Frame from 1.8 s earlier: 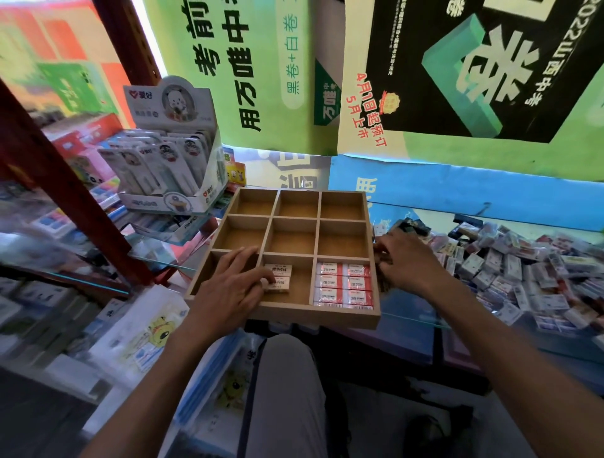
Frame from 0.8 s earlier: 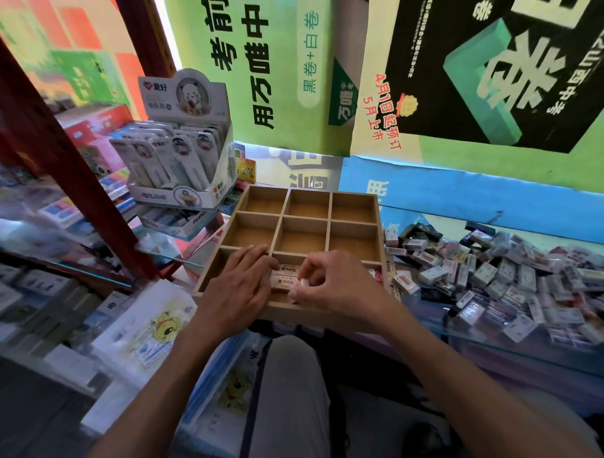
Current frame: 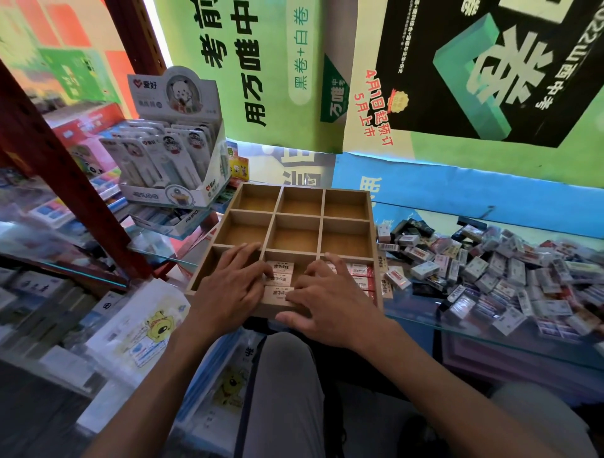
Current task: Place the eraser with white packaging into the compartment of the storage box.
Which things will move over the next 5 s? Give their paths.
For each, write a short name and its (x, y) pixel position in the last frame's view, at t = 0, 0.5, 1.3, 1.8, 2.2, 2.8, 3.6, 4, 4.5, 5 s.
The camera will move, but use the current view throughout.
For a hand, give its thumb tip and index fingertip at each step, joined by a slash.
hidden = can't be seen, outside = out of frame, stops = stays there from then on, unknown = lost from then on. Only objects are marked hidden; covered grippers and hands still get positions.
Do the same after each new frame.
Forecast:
white eraser with black lettering: (386, 286) (386, 286) (386, 286) (390, 279) (388, 286) (399, 285) (293, 262) (273, 262) (279, 259) (280, 264)
left hand: (265, 277)/(270, 272) (266, 278)/(272, 274) (267, 278)/(272, 273) (266, 278)/(271, 273) (266, 278)/(270, 273) (266, 279)/(271, 272) (264, 275)/(265, 252) (264, 272)/(264, 251) (263, 276)/(268, 257) (265, 277)/(269, 260)
right hand: (274, 314)/(290, 304) (362, 247)/(359, 247) (392, 285)/(388, 260) (385, 296)/(379, 266) (373, 303)/(373, 266) (390, 291)/(399, 265) (289, 272)/(294, 260) (284, 266)/(283, 260) (290, 264)/(294, 260) (292, 283)/(296, 281)

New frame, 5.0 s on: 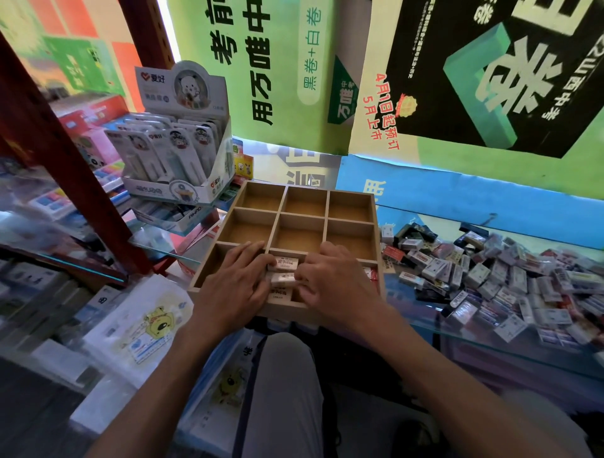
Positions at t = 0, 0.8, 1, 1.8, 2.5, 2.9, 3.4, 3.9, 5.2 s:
left hand: (269, 276)/(273, 259) (270, 278)/(276, 258) (269, 277)/(277, 259) (269, 278)/(271, 257) (265, 283)/(266, 257) (267, 285)/(267, 257) (269, 267)/(270, 249) (395, 274)/(402, 258) (411, 271)/(417, 265)
right hand: (296, 284)/(300, 282) (391, 275)/(389, 261) (383, 275)/(391, 268) (286, 289)/(286, 282) (275, 305)/(280, 298) (275, 305)/(286, 279) (377, 246)/(376, 242) (433, 275)/(428, 263) (463, 255)/(450, 251)

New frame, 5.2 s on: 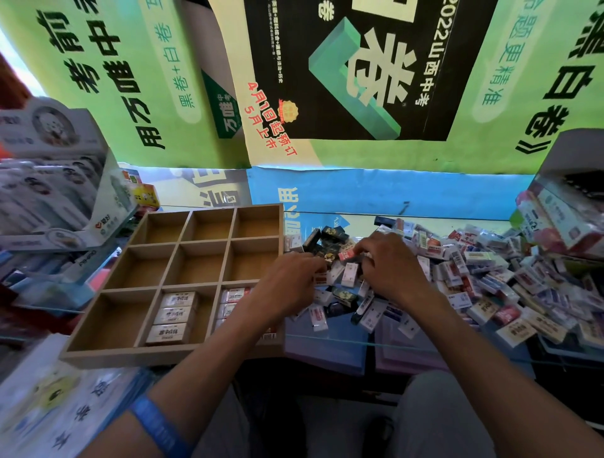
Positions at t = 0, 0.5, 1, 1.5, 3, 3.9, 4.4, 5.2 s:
small white wrapped eraser: (335, 272) (337, 271) (337, 258) (244, 263) (247, 254) stops
small white wrapped eraser: (350, 274) (350, 273) (360, 257) (277, 256) hidden (261, 252) (266, 252) (266, 252)
left hand: (316, 280)/(323, 272) (340, 275)/(324, 269) (338, 260)/(328, 261) (242, 261)/(241, 254) (238, 252)/(240, 251) (240, 251)/(238, 249) (240, 251)/(237, 243) (393, 275)/(391, 246)
right hand: (366, 254)/(356, 252) (347, 278)/(348, 256) (358, 255)/(358, 251) (282, 257)/(280, 253) (251, 260)/(256, 253) (266, 259)/(266, 257) (283, 261)/(279, 261) (437, 288)/(425, 282)

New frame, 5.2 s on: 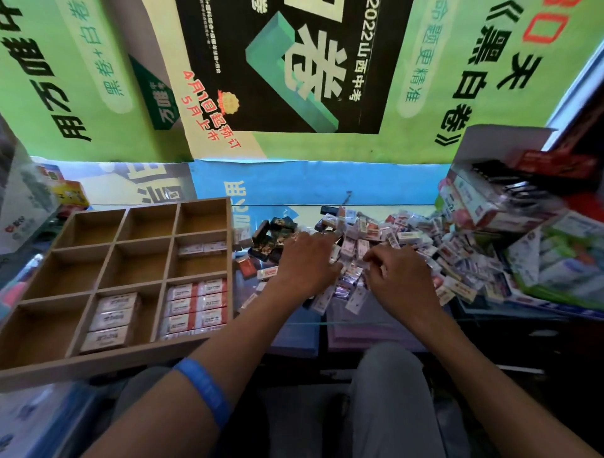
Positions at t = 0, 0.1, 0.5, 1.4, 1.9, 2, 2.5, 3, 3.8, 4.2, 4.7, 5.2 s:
small white wrapped eraser: (334, 253) (332, 252) (308, 245) (195, 257) (196, 255) (195, 255) (189, 259) stops
small white wrapped eraser: (358, 299) (358, 299) (357, 302) (208, 251) (205, 253) (205, 254) (214, 256) stops
small white wrapped eraser: hidden hidden hidden hidden hidden hidden hidden (309, 272) (250, 249) (204, 266) (199, 263) (196, 266)
small white wrapped eraser: hidden hidden hidden hidden hidden hidden (320, 299) (324, 301) (306, 285) (267, 287) (250, 293) (232, 262)
left hand: (338, 258)/(335, 232) (333, 256)/(333, 237) (304, 256)/(306, 234) (191, 258)/(188, 258) (189, 256)/(189, 255) (190, 250)/(188, 252) (296, 272)/(297, 257) (311, 274)/(305, 264) (248, 258)/(236, 252) (207, 269)/(211, 251) (191, 266)/(193, 260) (196, 260)/(195, 252)
right hand: (375, 266)/(365, 262) (382, 289)/(360, 273) (358, 309)/(348, 298) (203, 254)/(201, 249) (214, 249)/(210, 251) (210, 248)/(210, 250) (349, 278)/(343, 274) (315, 321)/(325, 305) (309, 298)/(314, 290) (271, 300)/(276, 290) (257, 307)/(260, 300) (238, 271)/(242, 269)

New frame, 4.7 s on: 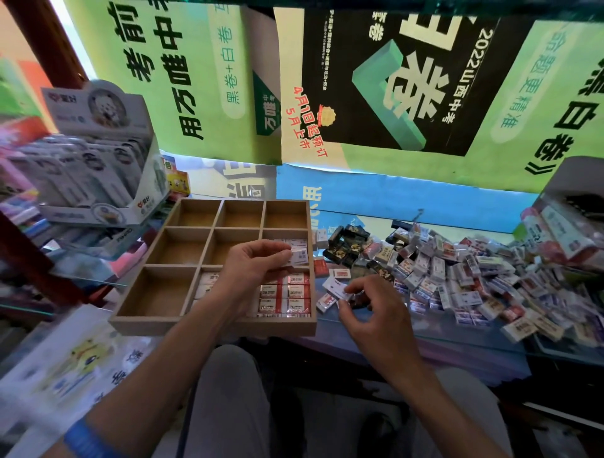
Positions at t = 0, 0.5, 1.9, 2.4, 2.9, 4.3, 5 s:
small white wrapped eraser: (296, 255) (283, 258) (279, 258) stops
small white wrapped eraser: (338, 289) (321, 259) (291, 259) stops
small white wrapped eraser: hidden hidden hidden hidden (452, 297) (323, 247) (275, 262)
small white wrapped eraser: hidden hidden hidden hidden (471, 298) (391, 277) (297, 260)
left hand: (288, 256)/(289, 251) (284, 252)/(282, 246) (277, 254)/(278, 251) (367, 281)/(383, 275) (448, 309)/(454, 279) (325, 255)/(324, 240) (273, 265)/(277, 265)
right hand: (342, 302)/(348, 296) (326, 268)/(330, 266) (294, 250)/(297, 252) (425, 273)/(422, 258) (492, 305)/(482, 279) (395, 287)/(390, 271) (303, 250)/(300, 249)

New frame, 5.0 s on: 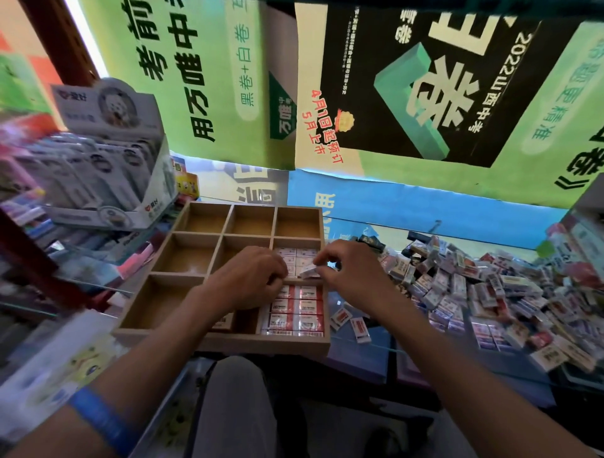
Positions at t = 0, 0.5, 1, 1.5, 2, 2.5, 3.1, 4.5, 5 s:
small white wrapped eraser: hidden hidden hidden hidden hidden (409, 282) (364, 262) (289, 251) (289, 248)
small white wrapped eraser: hidden hidden hidden hidden hidden (458, 300) (413, 290) (310, 262) (303, 264)
left hand: (284, 277)/(289, 277) (282, 285)/(284, 275) (291, 280)/(289, 271) (397, 306)/(396, 293) (418, 286)/(416, 278) (416, 287)/(413, 277) (363, 276)/(372, 249) (286, 251)/(285, 246) (284, 248)/(283, 246)
right hand: (317, 263)/(313, 261) (311, 272)/(313, 281) (302, 279)/(309, 276) (450, 310)/(445, 291) (459, 308)/(456, 302) (458, 311)/(474, 318) (413, 300)/(423, 290) (302, 264)/(312, 256) (309, 265)/(293, 255)

